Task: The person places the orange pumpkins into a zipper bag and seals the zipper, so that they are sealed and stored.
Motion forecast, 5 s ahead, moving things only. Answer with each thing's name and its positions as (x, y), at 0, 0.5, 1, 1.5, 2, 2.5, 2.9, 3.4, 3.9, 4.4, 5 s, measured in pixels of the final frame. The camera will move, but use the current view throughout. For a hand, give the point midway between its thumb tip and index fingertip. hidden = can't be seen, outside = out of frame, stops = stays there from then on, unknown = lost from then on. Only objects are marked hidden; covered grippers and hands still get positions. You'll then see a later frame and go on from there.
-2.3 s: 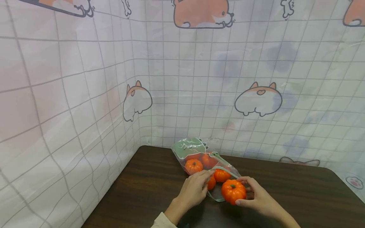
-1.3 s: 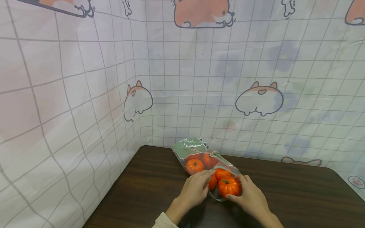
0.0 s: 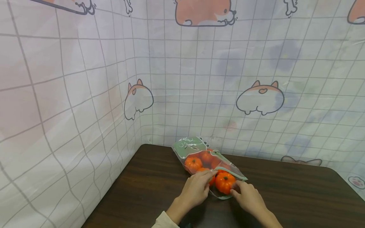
clear zipper bag with green dinosaur print: (206, 163) (206, 164) (206, 165) (208, 166) (209, 166) (211, 167) (212, 167) (213, 165) stops
small orange pumpkin: (225, 182) (225, 179) (245, 173) stops
left hand: (211, 175) (213, 176) (216, 187) (225, 188) (215, 187) (220, 191) (220, 190) (221, 185) (219, 180) stops
right hand: (228, 188) (226, 186) (233, 177) (235, 172) (240, 168) (243, 172) (242, 175) (232, 183) (227, 190) (230, 185) (232, 184)

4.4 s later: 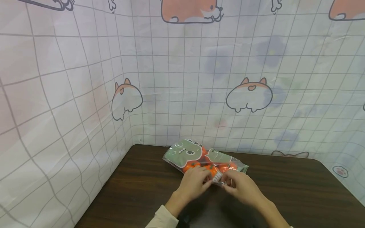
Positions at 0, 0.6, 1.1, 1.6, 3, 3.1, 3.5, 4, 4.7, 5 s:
left hand: (210, 179) (209, 179) (207, 179) (207, 179) (203, 175) (203, 175) (201, 174) (200, 173) (198, 171) (197, 170)

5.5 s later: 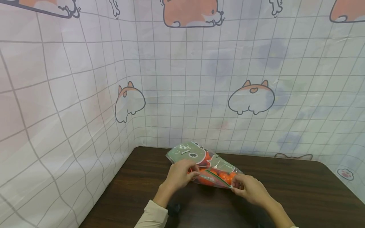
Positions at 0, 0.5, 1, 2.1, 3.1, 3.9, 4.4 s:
left hand: (198, 171) (196, 170) (194, 169) (191, 167) (188, 166) (187, 165) (186, 164)
right hand: (230, 185) (231, 185) (232, 185) (235, 185) (238, 186) (240, 185) (243, 185)

